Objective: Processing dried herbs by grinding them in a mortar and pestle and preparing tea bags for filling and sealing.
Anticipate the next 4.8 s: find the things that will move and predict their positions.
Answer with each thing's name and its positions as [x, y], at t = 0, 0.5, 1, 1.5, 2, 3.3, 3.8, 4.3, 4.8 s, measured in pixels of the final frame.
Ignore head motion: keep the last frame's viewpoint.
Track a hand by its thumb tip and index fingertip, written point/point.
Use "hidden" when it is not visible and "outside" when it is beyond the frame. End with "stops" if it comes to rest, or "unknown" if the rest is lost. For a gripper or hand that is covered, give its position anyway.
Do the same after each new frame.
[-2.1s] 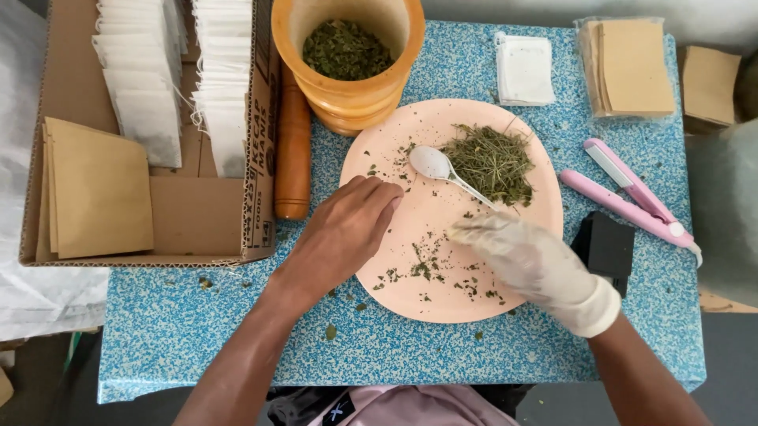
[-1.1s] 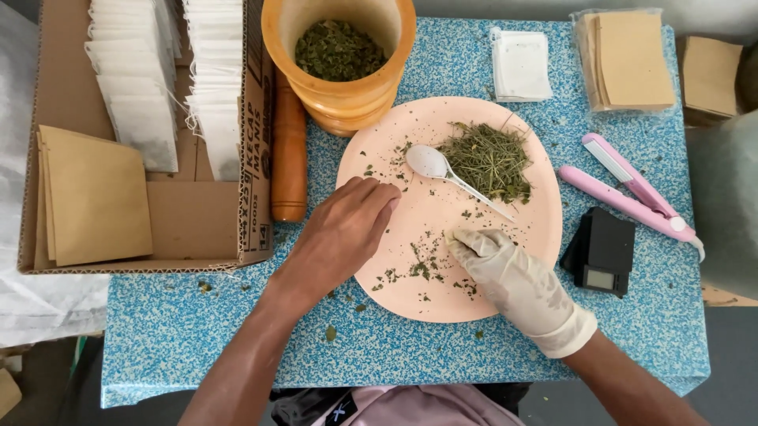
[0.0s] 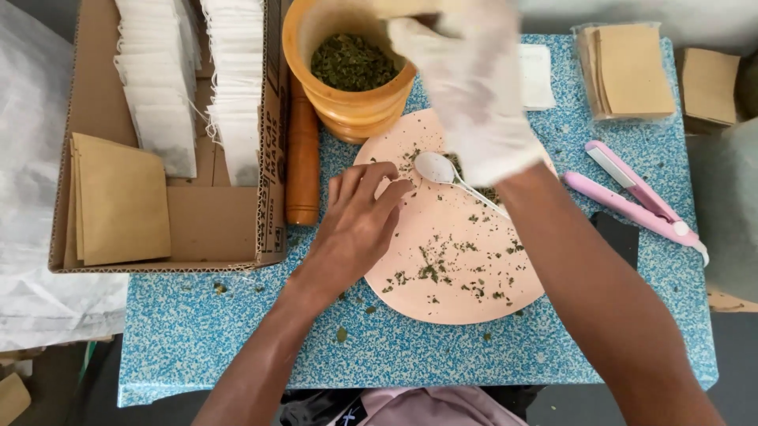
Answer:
left hand: [392, 204]/[407, 190] [387, 199]/[407, 178] [394, 191]/[408, 175] [396, 189]/[408, 173] [405, 190]/[412, 176] [396, 184]/[401, 167] [396, 183]/[399, 166] [401, 183]/[408, 170] [406, 182]/[409, 168]
right hand: [393, 33]/[390, 19] [420, 77]/[405, 64] [534, 155]/[528, 142] [530, 159]/[526, 140] [495, 161]/[495, 127] [538, 99]/[536, 97] [544, 139]/[529, 127] [522, 162]/[520, 150] [524, 167]/[520, 155]

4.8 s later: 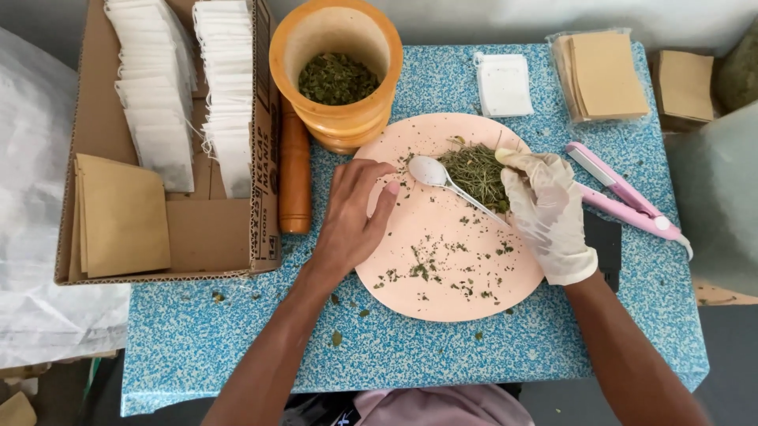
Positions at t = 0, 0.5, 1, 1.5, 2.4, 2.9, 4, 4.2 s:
wooden mortar: [336, 73] [336, 73] [336, 73] [336, 73] [335, 68] [343, 64] [368, 139] [366, 140]
pink plate: [450, 217] [450, 217] [450, 217] [453, 216] [454, 214] [459, 213] [412, 118] [412, 119]
left hand: [392, 188]/[395, 175] [382, 184]/[386, 170] [347, 154]/[343, 131] [367, 124]/[351, 91] [393, 104]/[251, 47] [397, 100]/[260, 42] [411, 196]/[289, 137] [409, 197]/[302, 143]
right hand: [505, 170]/[501, 158] [528, 168]/[532, 153] [546, 212]/[556, 186] [541, 189]/[524, 195] [540, 192]/[538, 174] [549, 190]/[542, 179] [494, 96]/[500, 97] [496, 110]/[496, 105]

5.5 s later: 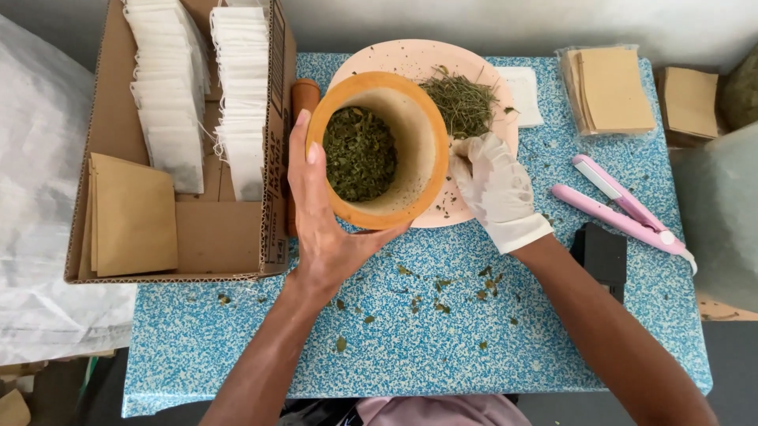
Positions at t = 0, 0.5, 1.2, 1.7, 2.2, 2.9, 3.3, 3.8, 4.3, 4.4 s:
wooden mortar: [374, 151] [376, 149] [373, 146] [372, 148] [373, 148] [372, 148] [372, 148] [386, 161] [428, 197] [431, 203]
left hand: [413, 203]/[316, 153] [413, 201]/[313, 149] [411, 200]/[308, 141] [412, 206]/[305, 148] [412, 203]/[307, 148] [410, 206]/[306, 148] [411, 204]/[304, 148] [428, 215]/[310, 153] [449, 271]/[349, 163] [448, 280]/[356, 167]
right hand: [450, 152]/[459, 172] [461, 171]/[465, 167] [450, 189]/[461, 158] [452, 187]/[458, 157] [451, 186]/[461, 159] [450, 188]/[459, 154] [451, 188]/[459, 156] [458, 176]/[454, 147] [451, 171]/[456, 148] [451, 168]/[456, 147]

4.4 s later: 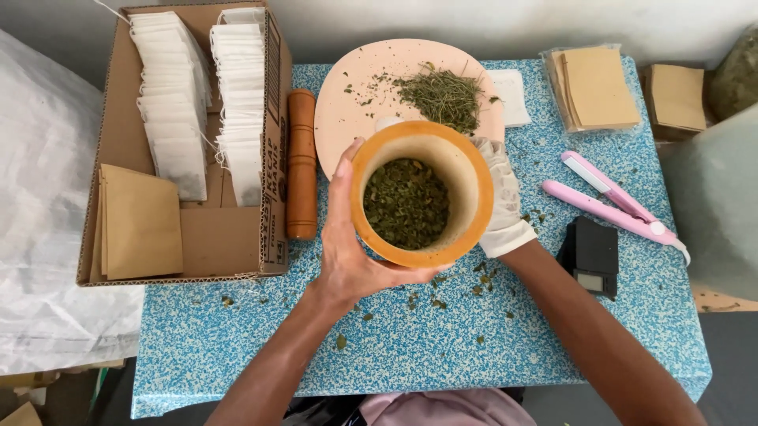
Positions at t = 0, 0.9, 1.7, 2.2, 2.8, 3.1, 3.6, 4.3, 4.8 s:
wooden mortar: [419, 195] [432, 215] [440, 222] [439, 223] [440, 228] [448, 232] [449, 235] [451, 231] [448, 229]
pink plate: [411, 125] [408, 109] stops
wooden pestle: [302, 164] [302, 164] [302, 164] [302, 164] [301, 162] [309, 170] [446, 95] [560, 171] [549, 232]
left hand: [440, 269]/[346, 162] [443, 288]/[368, 187] [451, 293]/[383, 179] [332, 184]/[330, 145] [318, 197]/[320, 147] [321, 207]/[317, 157] [399, 153]/[409, 88] [450, 293]/[438, 156] [446, 277]/[438, 168]
right hand: [444, 167]/[448, 146] [447, 145]/[452, 137] [463, 146]/[467, 128] [473, 129]/[467, 121] [432, 167]/[419, 141] [448, 169]/[438, 145] [506, 93]/[460, 51] [522, 144]/[521, 135] [521, 203]/[510, 202]

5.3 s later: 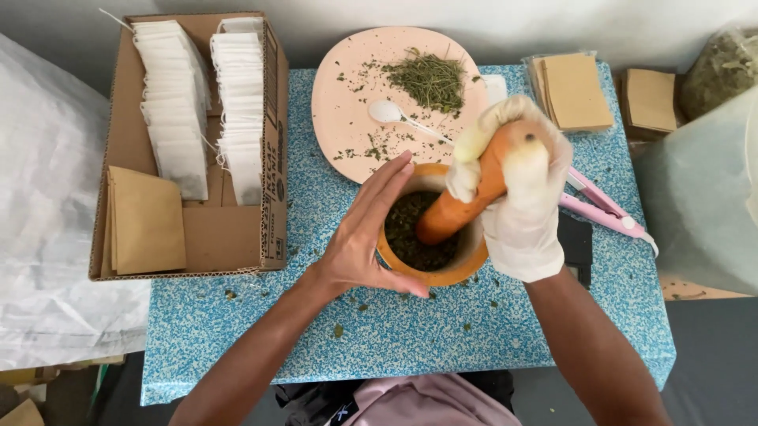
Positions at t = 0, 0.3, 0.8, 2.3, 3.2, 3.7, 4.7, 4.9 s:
wooden pestle: [480, 186] [465, 209] [457, 211] [443, 210] [474, 208] [471, 195] [496, 191] [460, 191]
right hand: [511, 146]/[470, 146] [462, 170]/[467, 187] [461, 174]/[458, 191] [473, 154]/[465, 174] [519, 164]/[515, 174] [507, 156]/[492, 160] [534, 132]/[515, 150] [458, 137]/[456, 158]

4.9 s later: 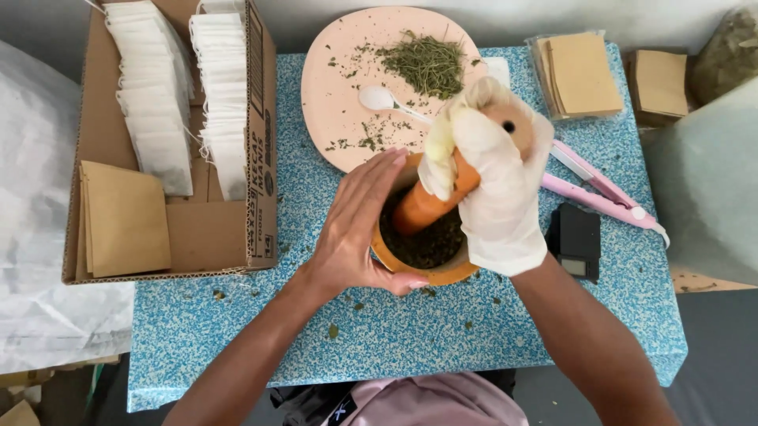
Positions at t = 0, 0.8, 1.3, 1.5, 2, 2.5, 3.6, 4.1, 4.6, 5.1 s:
wooden pestle: [459, 175] [508, 173] [510, 188] [484, 169] [493, 184] [491, 185] [491, 195] [483, 213] [470, 207] [463, 194]
left hand: [427, 284]/[397, 164] [426, 287]/[398, 163] [426, 284]/[397, 163] [427, 285]/[399, 164] [425, 284]/[399, 165] [426, 284]/[399, 165] [425, 300]/[430, 149] [432, 298]/[423, 151] [436, 296]/[413, 150] [436, 296]/[411, 149]
right hand: [457, 116]/[455, 142] [543, 102]/[522, 126] [508, 169]/[525, 150] [497, 98]/[491, 119] [506, 129]/[494, 143] [482, 142]/[474, 147] [487, 153]/[481, 155] [480, 176]/[470, 168] [488, 155]/[468, 163] [467, 124]/[452, 147]

